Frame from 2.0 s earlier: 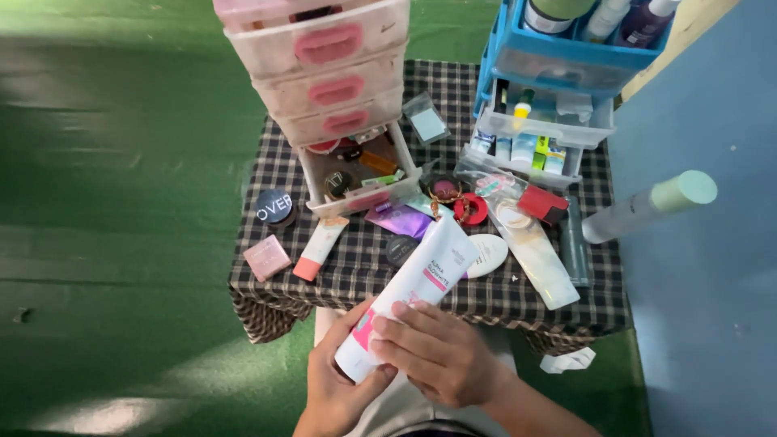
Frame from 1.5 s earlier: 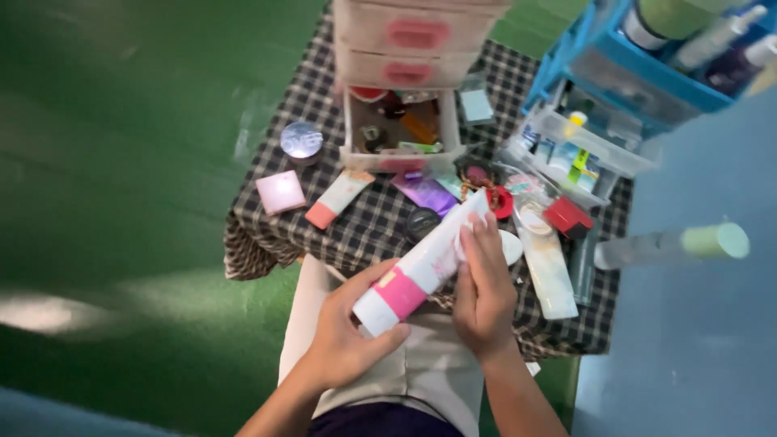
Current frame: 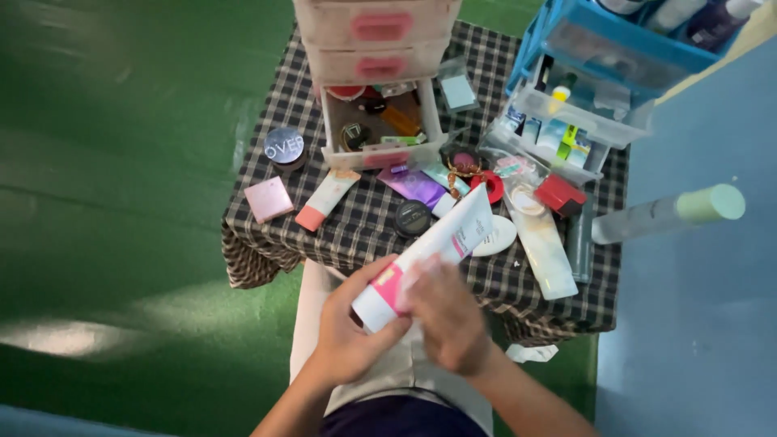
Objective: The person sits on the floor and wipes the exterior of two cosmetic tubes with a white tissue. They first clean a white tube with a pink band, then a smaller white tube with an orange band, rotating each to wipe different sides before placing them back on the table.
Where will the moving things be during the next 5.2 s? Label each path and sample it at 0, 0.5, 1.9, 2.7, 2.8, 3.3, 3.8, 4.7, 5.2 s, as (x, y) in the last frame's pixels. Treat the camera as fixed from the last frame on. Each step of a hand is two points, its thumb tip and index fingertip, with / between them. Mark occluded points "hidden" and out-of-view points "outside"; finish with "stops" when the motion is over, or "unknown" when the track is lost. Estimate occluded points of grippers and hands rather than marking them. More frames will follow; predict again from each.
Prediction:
white tube with pink band: (424, 261) (413, 258) (411, 256) (416, 260) (421, 264) (438, 272) (424, 259) (403, 274) (404, 278)
white tissue: (410, 282) (446, 237) (437, 236) (469, 222) (500, 212) (521, 245) (423, 277) (453, 228) (400, 312)
left hand: (406, 318)/(392, 260) (395, 321)/(380, 259) (395, 319)/(377, 256) (403, 323)/(386, 258) (404, 325)/(388, 259) (414, 329)/(398, 265) (380, 299)/(410, 297) (362, 302)/(399, 267) (359, 306)/(399, 269)
right hand: (421, 325)/(408, 298) (458, 271)/(457, 240) (449, 273)/(451, 241) (474, 256)/(471, 227) (500, 239)/(501, 209) (508, 240)/(504, 229) (420, 329)/(417, 290) (450, 272)/(454, 229) (400, 360)/(388, 320)

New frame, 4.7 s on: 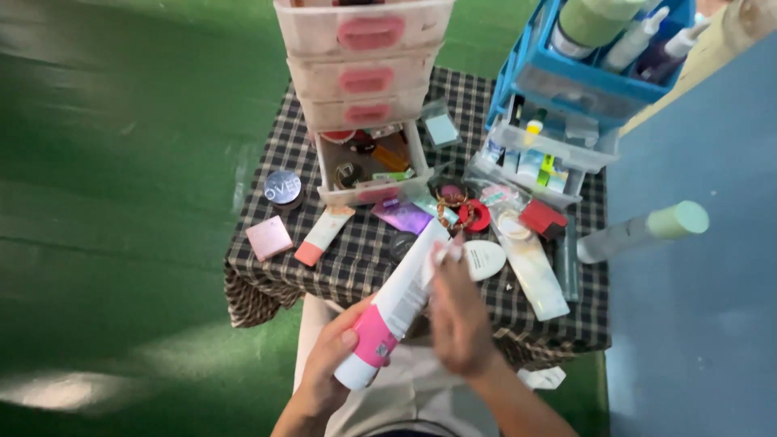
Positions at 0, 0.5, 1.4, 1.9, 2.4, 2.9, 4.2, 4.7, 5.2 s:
white tube with pink band: (395, 305) (395, 308) (390, 304) (396, 308) (398, 305) (400, 312) (431, 315) (416, 297) (400, 302)
white tissue: (438, 259) (395, 343) (433, 256) (410, 325) (447, 256) (466, 245) (521, 287) (415, 300) (422, 282)
left hand: (356, 333)/(392, 298) (353, 337)/(391, 300) (351, 339)/(383, 294) (354, 343)/(391, 301) (357, 341)/(396, 305) (356, 340)/(392, 307) (401, 372)/(407, 330) (395, 358)/(393, 303) (389, 364)/(379, 305)
right hand: (439, 300)/(439, 259) (398, 390)/(384, 351) (426, 303)/(426, 263) (407, 351)/(402, 325) (439, 304)/(435, 280) (480, 259)/(484, 235) (494, 302)/(507, 272) (425, 337)/(426, 300) (413, 338)/(408, 311)

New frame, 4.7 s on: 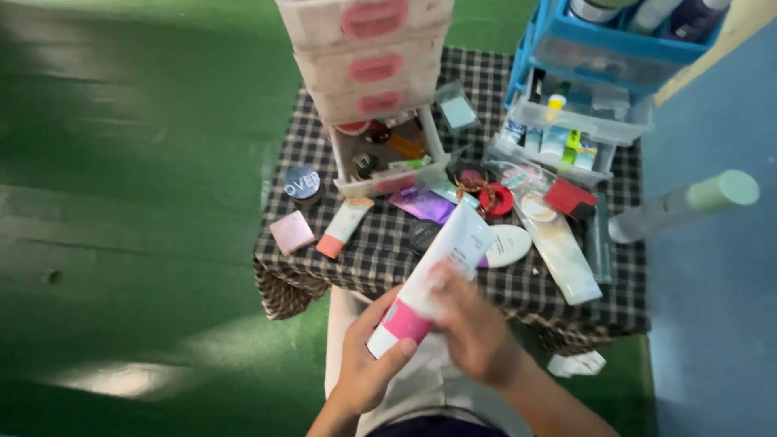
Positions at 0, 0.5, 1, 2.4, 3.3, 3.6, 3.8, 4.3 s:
white tube with pink band: (431, 279) (414, 285) (415, 298) (413, 300) (414, 280) (424, 288) (434, 298) (390, 344)
white tissue: (430, 282) (437, 263) (399, 298) (450, 233) (476, 221) (493, 236) (510, 256) (406, 340)
left hand: (411, 340)/(409, 286) (403, 346)/(393, 288) (406, 348)/(391, 294) (388, 342)/(395, 304) (389, 327)/(393, 304) (419, 350)/(386, 289) (423, 375)/(413, 311) (367, 401)/(399, 355)
right hand: (442, 319)/(441, 282) (429, 320)/(424, 293) (423, 334)/(394, 315) (449, 282)/(440, 248) (483, 227)/(477, 203) (500, 237)/(493, 210) (523, 266)/(518, 227) (415, 385)/(395, 353)

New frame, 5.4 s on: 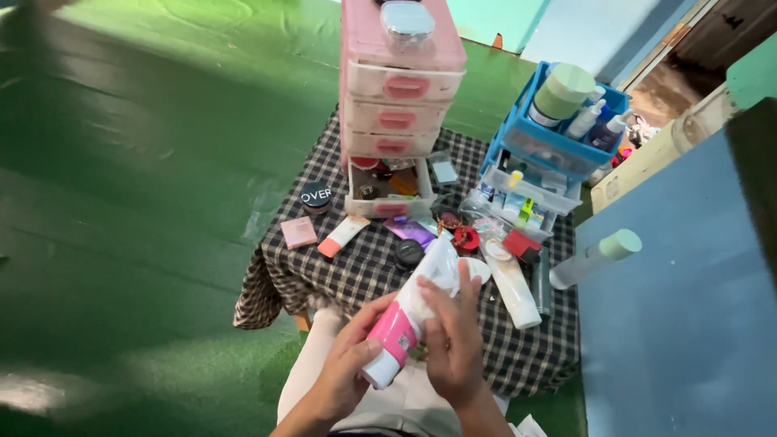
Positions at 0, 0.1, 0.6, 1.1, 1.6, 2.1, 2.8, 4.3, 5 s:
white tube with pink band: (412, 313) (420, 316) (426, 307) (408, 259) (383, 271) (371, 280) (365, 283) (380, 226) (419, 255)
white tissue: (438, 277) (422, 306) (418, 317) (423, 253) (364, 273) (393, 254) (351, 280) (398, 248) (462, 267)
left hand: (379, 342)/(399, 298) (387, 338)/(409, 302) (389, 327)/(414, 299) (370, 269)/(401, 258) (345, 275)/(372, 268) (338, 281)/(363, 280) (326, 283)/(353, 283) (385, 271)/(367, 232) (391, 288)/(390, 266)
right hand: (427, 327)/(417, 299) (430, 337)/(418, 312) (438, 352)/(417, 322) (427, 283)/(420, 261) (381, 295)/(362, 278) (395, 272)/(388, 256) (366, 301)/(352, 284) (402, 274)/(401, 249) (444, 262)/(459, 249)

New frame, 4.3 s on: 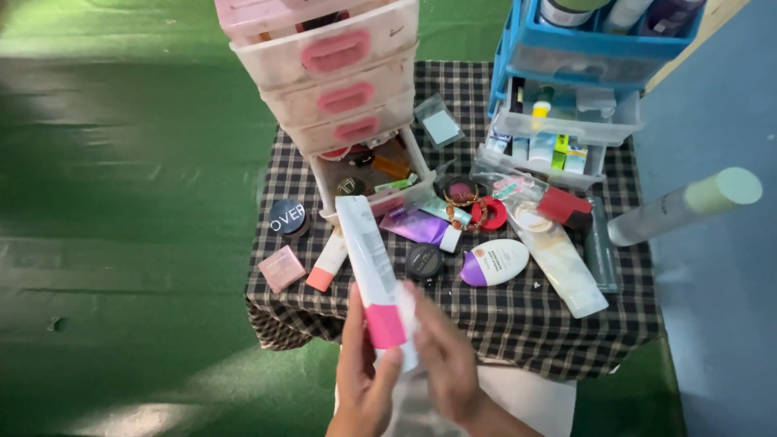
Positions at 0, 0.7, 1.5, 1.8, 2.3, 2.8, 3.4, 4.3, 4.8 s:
white tube with pink band: (374, 279) (438, 301) (417, 306) (411, 302) (405, 303) (401, 309) (399, 318) (398, 303) (399, 301)
white tissue: (406, 310) (502, 294) (418, 286) (423, 284) (393, 334) (422, 287) (426, 247) (370, 340) (418, 276)
left hand: (397, 349)/(360, 290) (410, 372)/(405, 320) (398, 365)/(392, 315) (395, 360)/(389, 311) (389, 359)/(385, 310) (386, 365)/(379, 312) (387, 373)/(387, 318) (396, 361)/(373, 305) (401, 359)/(365, 304)
right hand: (420, 353)/(411, 306) (475, 298)/(492, 263) (429, 336)/(412, 305) (435, 329)/(413, 304) (418, 355)/(397, 329) (433, 319)/(412, 290) (437, 287)/(424, 250) (403, 363)/(379, 347) (430, 319)/(411, 295)

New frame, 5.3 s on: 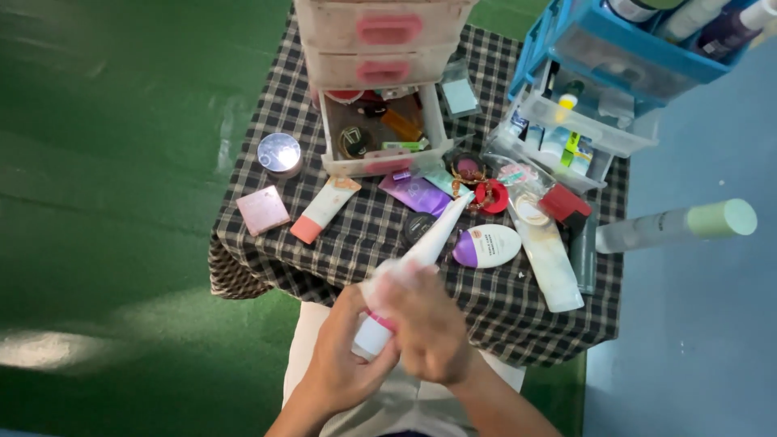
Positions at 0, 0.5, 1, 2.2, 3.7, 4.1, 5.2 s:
white tube with pink band: (409, 276) (418, 263) (426, 285) (414, 279) (414, 281) (413, 279) (404, 281)
white tissue: (388, 280) (489, 233) (503, 246) (466, 222) (411, 293) (454, 244) (422, 264)
left hand: (397, 334)/(387, 298) (380, 325)/(410, 318) (407, 357)/(396, 290) (397, 353)/(387, 281) (384, 353)/(384, 284) (390, 352)/(386, 282) (382, 343)/(375, 279)
right hand: (415, 322)/(395, 286) (495, 238)/(491, 212) (492, 246)/(503, 218) (459, 280)/(465, 243) (429, 334)/(407, 296) (456, 288)/(448, 263) (439, 290)/(429, 265)

